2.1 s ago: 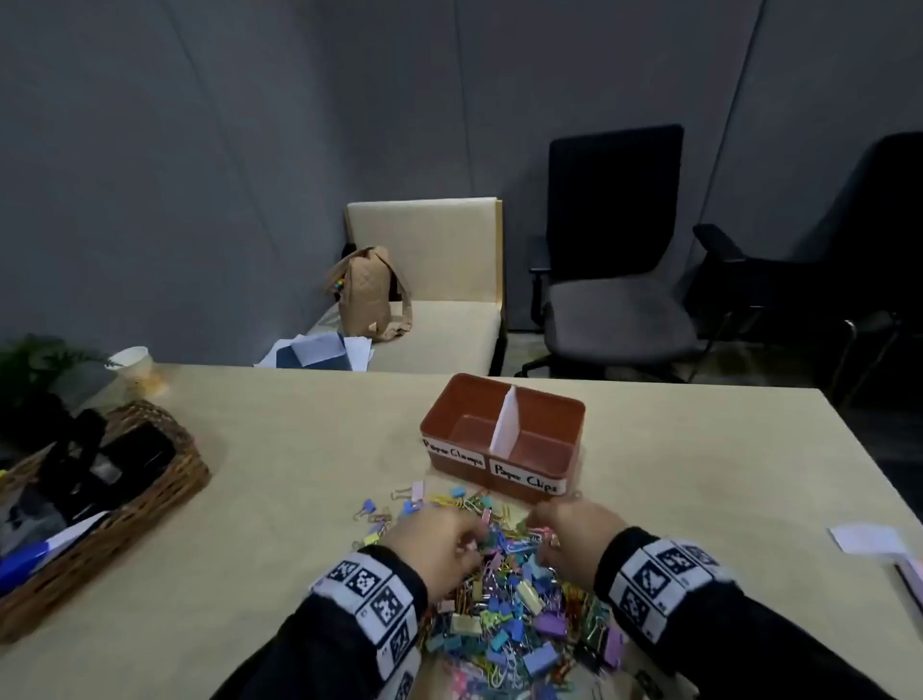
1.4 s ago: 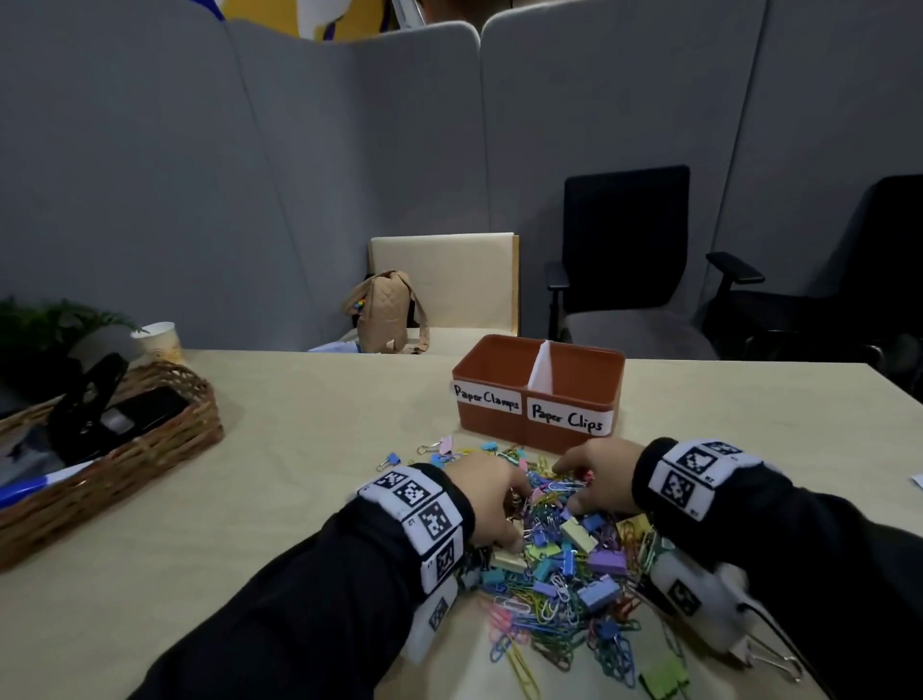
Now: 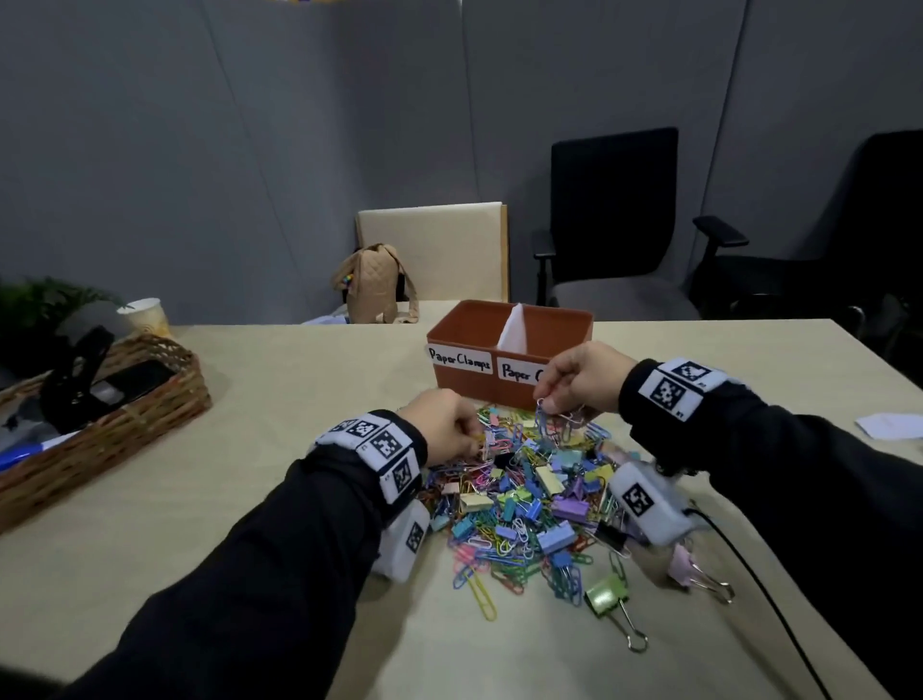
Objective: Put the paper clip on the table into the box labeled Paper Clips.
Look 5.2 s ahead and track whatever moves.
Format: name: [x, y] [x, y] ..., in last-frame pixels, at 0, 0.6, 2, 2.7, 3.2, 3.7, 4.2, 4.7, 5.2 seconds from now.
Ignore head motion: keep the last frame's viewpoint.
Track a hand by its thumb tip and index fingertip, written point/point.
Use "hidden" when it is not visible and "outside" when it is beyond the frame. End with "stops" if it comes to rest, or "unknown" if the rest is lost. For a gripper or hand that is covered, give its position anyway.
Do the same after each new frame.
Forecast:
bunch of blue and pink paper clips: [547, 420] [560, 390] hidden hidden hidden hidden hidden hidden hidden
bunch of pink, yellow and blue paper clips: hidden hidden hidden hidden hidden hidden hidden [587, 407] [563, 304]
left hand: [475, 444]/[475, 443] [514, 395]/[514, 391] [509, 371]/[517, 365] [477, 452]/[480, 441] [504, 464]/[513, 441] [507, 412]/[509, 407] [523, 334]/[524, 338] [518, 331]/[521, 331] [514, 377]/[514, 375]
right hand: [545, 408]/[541, 402] [559, 381]/[545, 377] [570, 360]/[571, 358] [538, 454]/[525, 452] [544, 344]/[543, 346] [580, 414]/[576, 402] [594, 434]/[589, 432] [593, 418]/[589, 414] [564, 310]/[566, 308]

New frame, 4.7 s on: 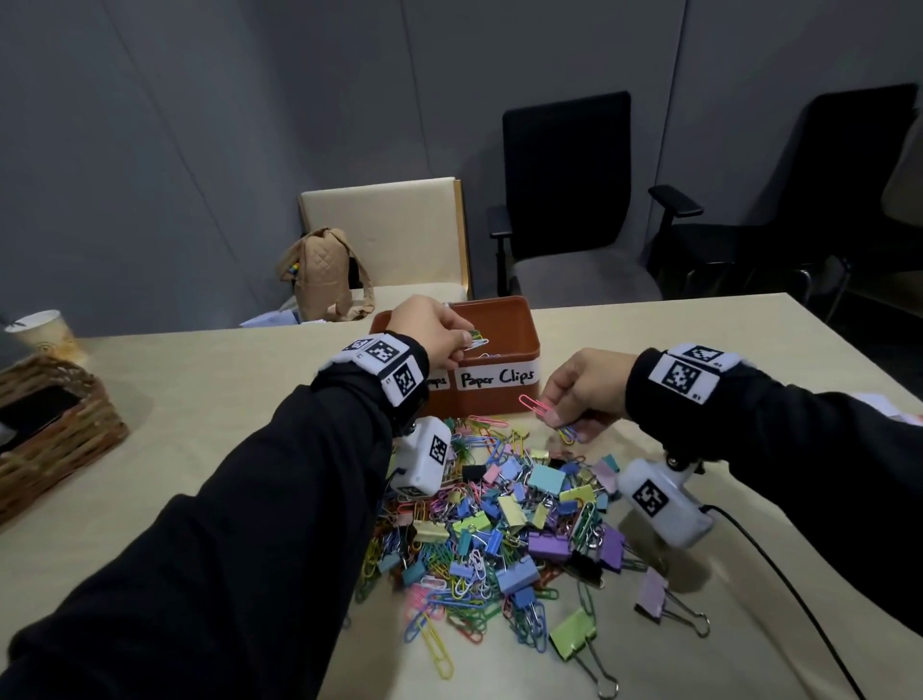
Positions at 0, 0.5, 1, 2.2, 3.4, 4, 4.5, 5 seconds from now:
bunch of pink, yellow and blue paper clips: [545, 414] [514, 302] hidden hidden hidden hidden hidden hidden
bunch of pink and white paper clips: hidden hidden hidden [437, 468] [463, 317] hidden hidden hidden
left hand: [467, 333]/[471, 332] [464, 387]/[464, 384] [452, 505]/[451, 477] [427, 479]/[423, 470] [455, 326]/[458, 332] [466, 439]/[464, 431] [472, 500]/[478, 479] [439, 461]/[437, 459]
right hand: [552, 426]/[547, 422] [514, 309]/[517, 308] [494, 409]/[496, 406] [468, 515]/[465, 482] [495, 317]/[498, 317] [486, 378]/[484, 378] [498, 534]/[473, 515] [488, 527]/[460, 488]

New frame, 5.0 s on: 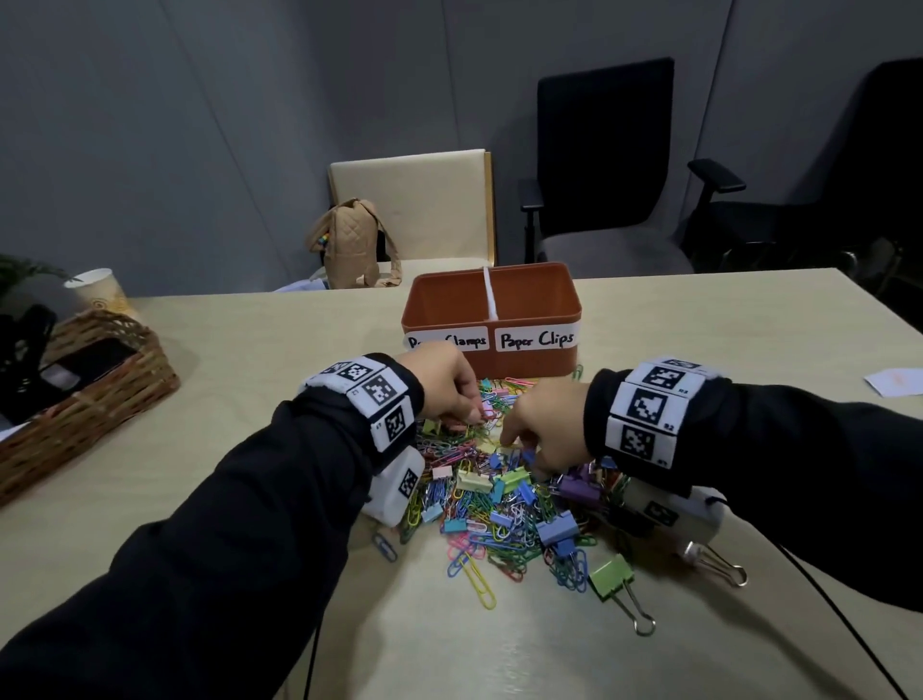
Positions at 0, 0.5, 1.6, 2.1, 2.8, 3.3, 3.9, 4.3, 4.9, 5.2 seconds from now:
pink paper clip: hidden hidden hidden hidden hidden [465, 369] [515, 272] hidden hidden hidden
left hand: [480, 416]/[478, 414] [468, 412]/[472, 411] [475, 383]/[487, 385] [449, 407]/[462, 414] [463, 441]/[469, 425] [470, 378]/[481, 372] [511, 280]/[517, 279] [514, 315]/[508, 315] [481, 422]/[484, 393] [484, 412]/[479, 402]
right hand: [528, 479]/[499, 443] [519, 485]/[513, 463] [508, 433]/[512, 430] [505, 422]/[496, 435] [513, 435]/[507, 449] [512, 386]/[508, 390] [540, 274]/[541, 280] [539, 372]/[534, 370] [543, 422]/[527, 402] [539, 417]/[530, 413]

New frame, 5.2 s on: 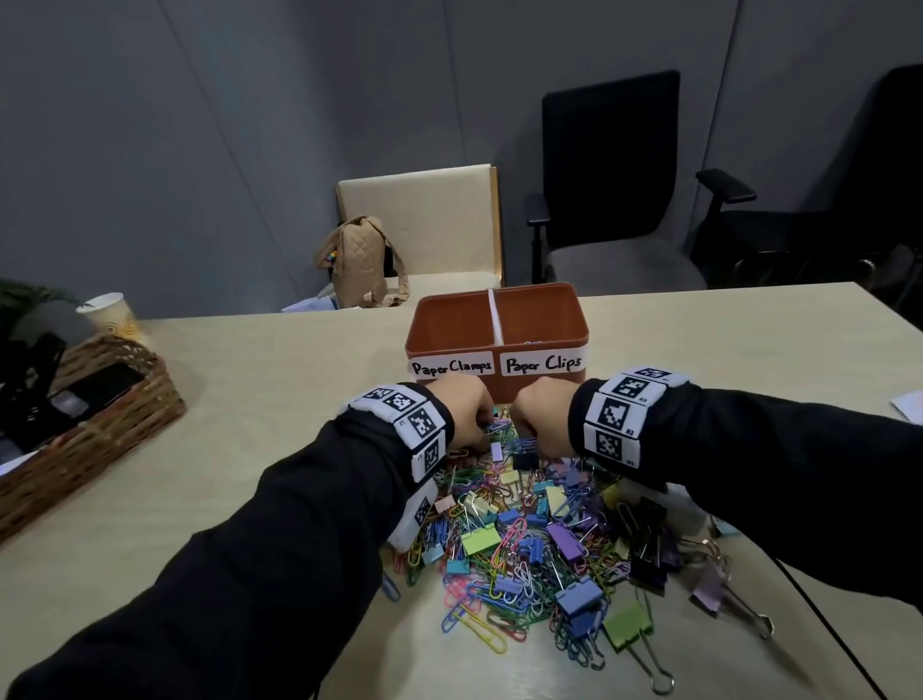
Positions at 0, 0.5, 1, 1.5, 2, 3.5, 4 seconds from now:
bunch of green and white paper clips: hidden [502, 399] [515, 310] hidden hidden hidden hidden
blue paper clip: hidden [525, 402] [538, 297] hidden hidden hidden hidden
white paper clip: hidden hidden hidden hidden hidden [446, 399] [475, 373]
bunch of green and white paper clips: hidden hidden hidden hidden hidden [491, 477] [500, 395]
left hand: [488, 439]/[483, 429] [490, 402]/[486, 410] [508, 313]/[507, 322] [511, 315]/[514, 318] [477, 435]/[488, 411] [435, 415]/[442, 409] [456, 387]/[468, 385]
right hand: [545, 445]/[536, 440] [536, 417]/[538, 414] [559, 302]/[547, 300] [552, 303]/[552, 308] [601, 420]/[588, 416] [502, 478]/[492, 467] [512, 413]/[511, 401]

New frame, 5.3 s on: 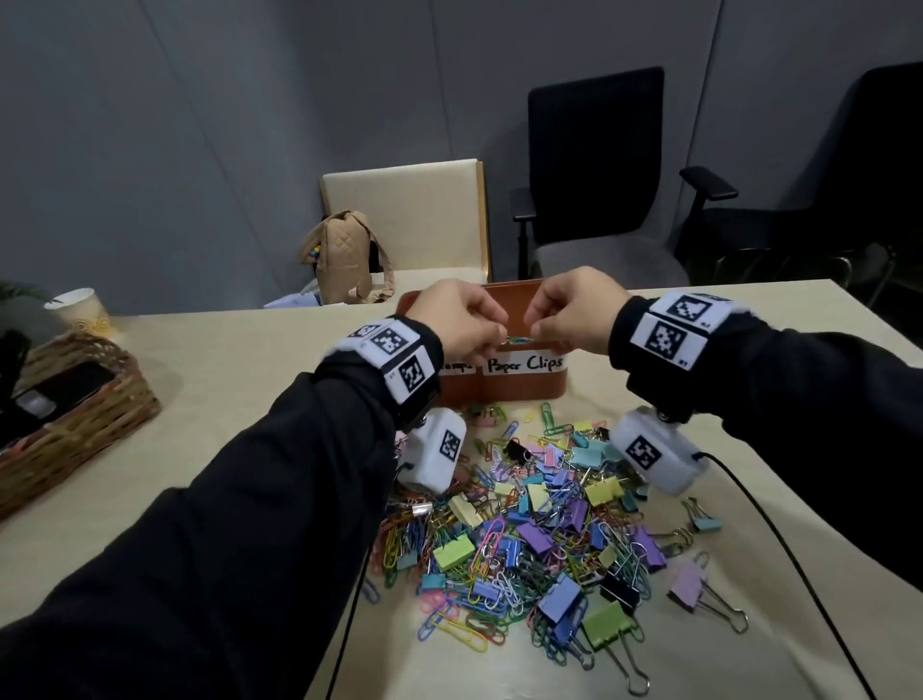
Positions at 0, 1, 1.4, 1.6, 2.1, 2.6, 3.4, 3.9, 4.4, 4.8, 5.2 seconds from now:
bunch of green and yellow paper clips: hidden hidden hidden hidden hidden hidden [550, 414] [544, 396] [530, 430] [536, 419] [531, 309]
pale pink paper clip: hidden hidden hidden hidden hidden hidden hidden hidden hidden [486, 437] [504, 340]
left hand: [500, 335]/[502, 325] [497, 419]/[511, 403] [493, 434]/[513, 422] [480, 468]/[501, 431] [487, 467]/[507, 435] [485, 443]/[483, 444] [487, 443]/[485, 443] [481, 426]/[499, 438] [491, 460]/[500, 452] [472, 436]/[474, 435] [492, 352]/[490, 348]
right hand: [534, 331]/[529, 325] [558, 446]/[526, 409] [550, 453]/[523, 427] [557, 444]/[532, 437] [573, 466]/[531, 439] [566, 464]/[562, 446] [559, 424]/[551, 434] [552, 402]/[550, 418] [541, 438]/[532, 442] [539, 431]/[537, 424] [539, 321]/[522, 310]

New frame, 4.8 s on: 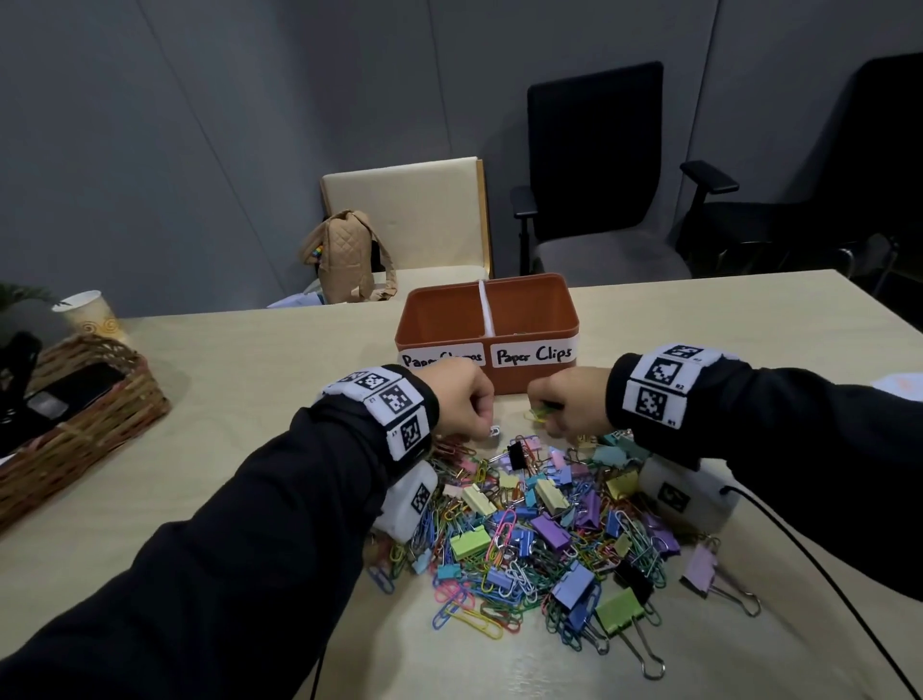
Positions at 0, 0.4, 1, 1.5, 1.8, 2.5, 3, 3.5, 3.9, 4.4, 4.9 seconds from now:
bunch of green and yellow paper clips: [544, 411] [538, 302] hidden hidden hidden hidden hidden hidden hidden hidden hidden
pale pink paper clip: [495, 430] [512, 333] hidden hidden hidden hidden hidden hidden hidden hidden hidden
small black binder clip: [516, 455] [516, 455] [516, 455] [518, 456] [516, 444] [513, 420] [511, 405] stops
red paper clip: hidden hidden hidden hidden hidden hidden [519, 424] [493, 404] hidden hidden hidden
left hand: [481, 429]/[483, 428] [500, 345]/[498, 341] [522, 317]/[524, 300] [521, 477]/[506, 448] [525, 458]/[506, 447] [518, 443]/[526, 428] [513, 433]/[507, 427] [485, 406]/[485, 406] [490, 453]/[502, 443] [515, 479]/[529, 460] [500, 441]/[504, 444]
right hand: [547, 424]/[545, 416] [546, 314]/[529, 303] [571, 361]/[571, 358] [552, 470]/[538, 445] [554, 474]/[546, 455] [575, 477]/[544, 457] [570, 465]/[556, 459] [528, 452]/[494, 451] [542, 440]/[522, 443] [570, 400]/[550, 414] [553, 445]/[511, 444]

